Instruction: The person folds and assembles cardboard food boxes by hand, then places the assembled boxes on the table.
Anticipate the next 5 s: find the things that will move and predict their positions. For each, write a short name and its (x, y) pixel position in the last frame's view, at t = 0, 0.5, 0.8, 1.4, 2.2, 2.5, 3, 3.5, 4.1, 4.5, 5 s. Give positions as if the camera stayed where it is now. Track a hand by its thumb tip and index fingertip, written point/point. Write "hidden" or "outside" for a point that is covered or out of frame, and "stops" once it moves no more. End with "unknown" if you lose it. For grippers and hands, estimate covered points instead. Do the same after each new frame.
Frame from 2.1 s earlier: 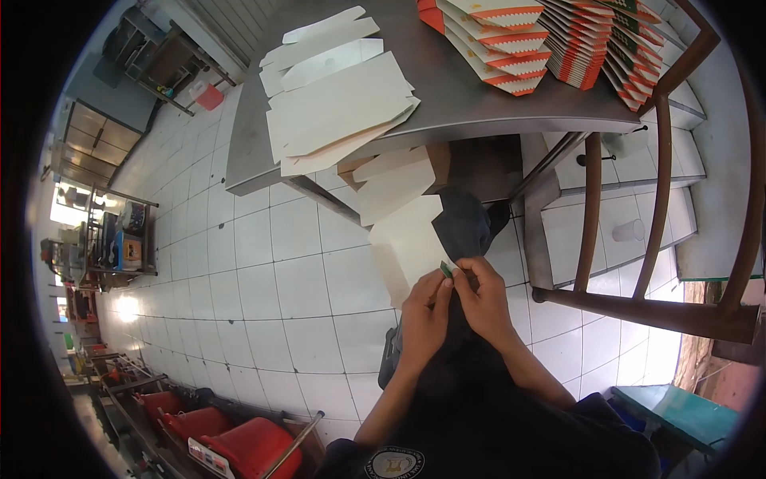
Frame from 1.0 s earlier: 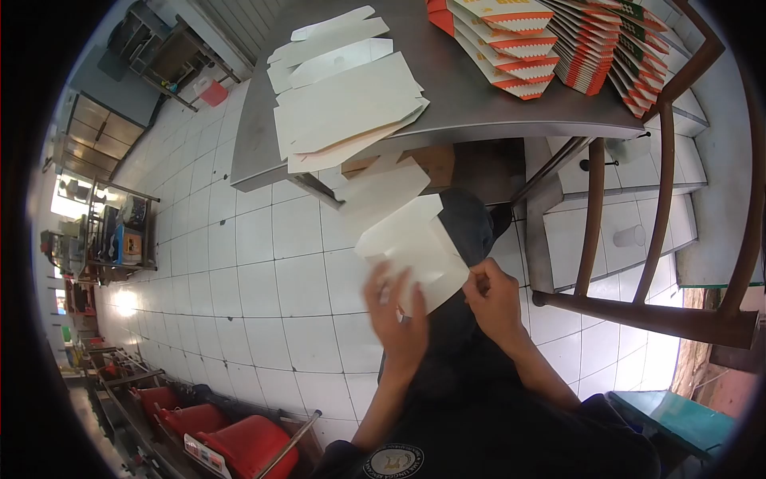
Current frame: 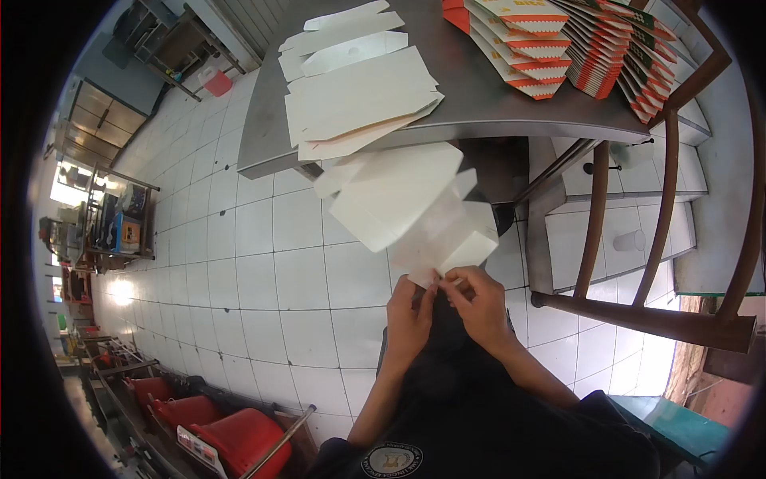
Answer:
printed cardboard food box: (419, 213) (419, 215) (429, 211) (400, 224) (480, 210) (487, 212) (478, 222) (462, 252) (456, 246) (458, 245) (455, 306)
left hand: (430, 286)/(428, 273) (436, 287)/(433, 284) (442, 285)/(437, 284) (451, 291)/(448, 278) (446, 290)/(443, 278) (450, 292)/(448, 279) (455, 299)/(451, 284) (440, 323)/(426, 290) (428, 297)/(429, 253) (436, 257)/(436, 250) (440, 297)/(427, 291)
right hand: (448, 283)/(449, 276) (449, 280)/(447, 279) (453, 281)/(451, 282) (477, 262)/(478, 256) (459, 288)/(456, 290) (462, 288)/(458, 288) (454, 298)/(450, 295) (494, 276)/(517, 252) (483, 279)/(475, 253) (480, 274)/(479, 254) (469, 290)/(478, 269)

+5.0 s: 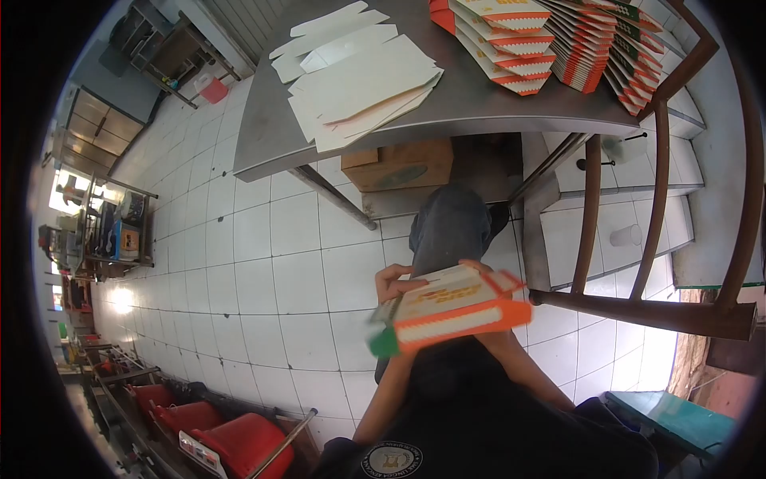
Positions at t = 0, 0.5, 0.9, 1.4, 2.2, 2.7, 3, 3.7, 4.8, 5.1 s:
printed cardboard food box: (449, 302) (408, 287) (392, 304) (383, 307) (457, 241) (451, 258) (473, 254) (468, 241) (480, 293) (457, 286)
left hand: (434, 293)/(421, 287) (406, 289)/(415, 276) (416, 294)/(418, 279) (431, 295)/(424, 282) (409, 276)/(384, 254) (429, 289)/(422, 279) (428, 286)/(417, 277) (444, 291)/(439, 284) (436, 293)/(425, 267) (430, 290)/(416, 272)
right hand: (462, 285)/(470, 264) (442, 298)/(429, 280) (447, 286)/(440, 277) (441, 292)/(437, 281) (475, 267)/(485, 268) (448, 268)/(447, 264) (451, 270)/(453, 256) (463, 260)/(467, 251) (489, 300)/(471, 274) (451, 290)/(451, 281)

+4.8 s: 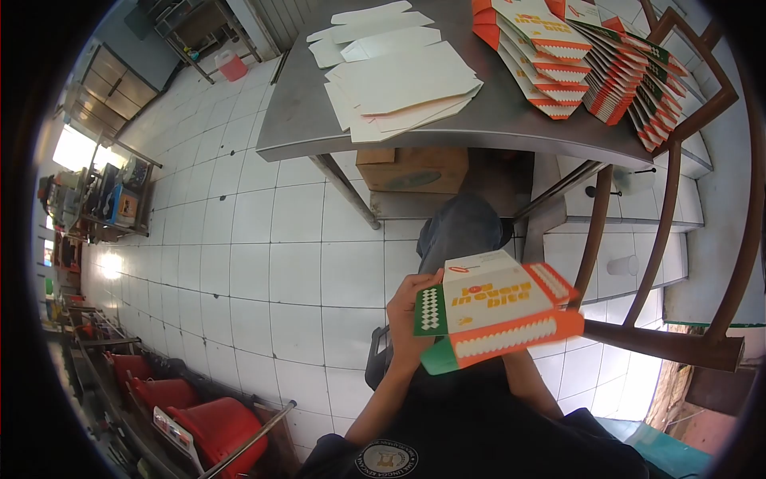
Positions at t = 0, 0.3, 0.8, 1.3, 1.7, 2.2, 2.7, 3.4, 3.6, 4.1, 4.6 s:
printed cardboard food box: (491, 302) (469, 292) (455, 295) (462, 288) (458, 289) (456, 302) (468, 319) (461, 319) (471, 318) (467, 320) (471, 326)
left hand: (448, 297)/(441, 270) (442, 294)/(430, 275) (423, 292)/(405, 273) (441, 280)/(437, 261) (436, 246)/(422, 223) (437, 248)/(438, 243) (439, 282)/(440, 274) (446, 260)/(439, 257) (470, 281)/(468, 280) (458, 284)/(455, 277) (472, 296)/(474, 277)
right hand: (497, 309)/(482, 283) (464, 296)/(464, 287) (484, 283)/(499, 266) (473, 277)/(481, 243) (469, 269)/(478, 229) (473, 272)/(480, 248) (474, 280)/(484, 246) (472, 283)/(474, 261) (485, 269)/(483, 259) (473, 291)/(472, 271) (483, 280)/(484, 267)

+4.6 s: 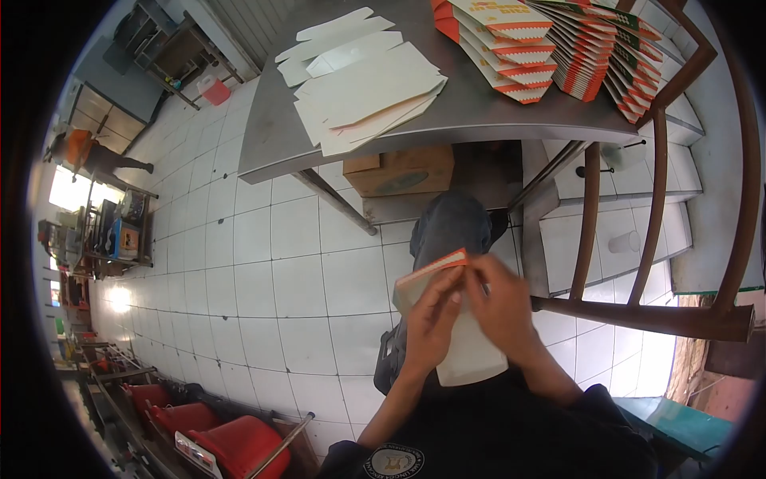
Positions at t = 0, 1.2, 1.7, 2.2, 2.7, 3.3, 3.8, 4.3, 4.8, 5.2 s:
printed cardboard food box: (461, 323) (453, 300) (448, 295) (449, 286) (454, 293) (446, 333) (462, 310) (463, 342) (447, 291) outside
left hand: (459, 294)/(459, 274) (431, 296)/(421, 275) (432, 288)/(427, 280) (430, 288)/(427, 283) (439, 295)/(418, 301) (415, 275)/(411, 290) (442, 289)/(441, 301) (445, 336)/(428, 338) (427, 181)/(412, 139) (404, 123)/(376, 95)
right hand: (468, 276)/(468, 263) (454, 280)/(454, 271) (445, 281)/(441, 277) (439, 285)/(434, 276) (440, 292)/(432, 284) (463, 268)/(460, 269) (500, 247)/(489, 262) (517, 255)/(499, 272) (529, 314)/(485, 286) outside

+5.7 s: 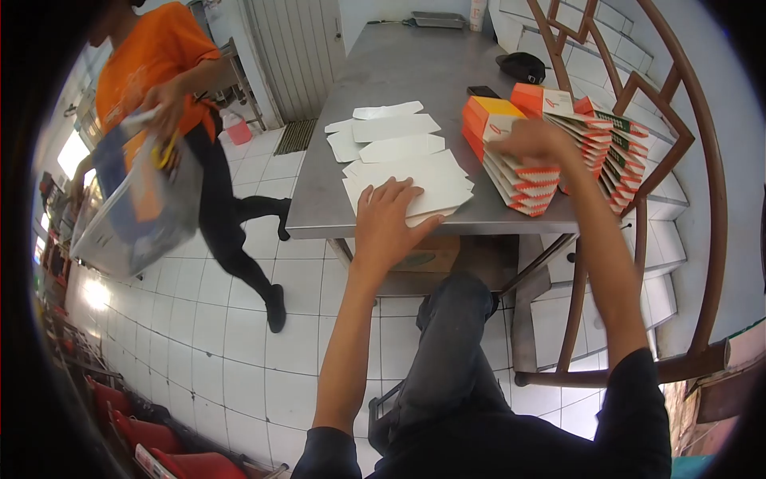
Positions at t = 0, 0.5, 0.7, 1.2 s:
printed cardboard food box: (500, 125) (504, 123) (516, 101) (516, 101)
flat white cardboard box blank: (408, 168) (415, 179) (407, 181) (411, 189)
left hand: (439, 219)/(416, 191) (419, 232)/(417, 203) (429, 243)/(426, 221) (423, 244)/(414, 231)
right hand: (492, 157)/(515, 156) (497, 152)/(520, 136) (455, 190)/(463, 160) (459, 245)/(451, 222)

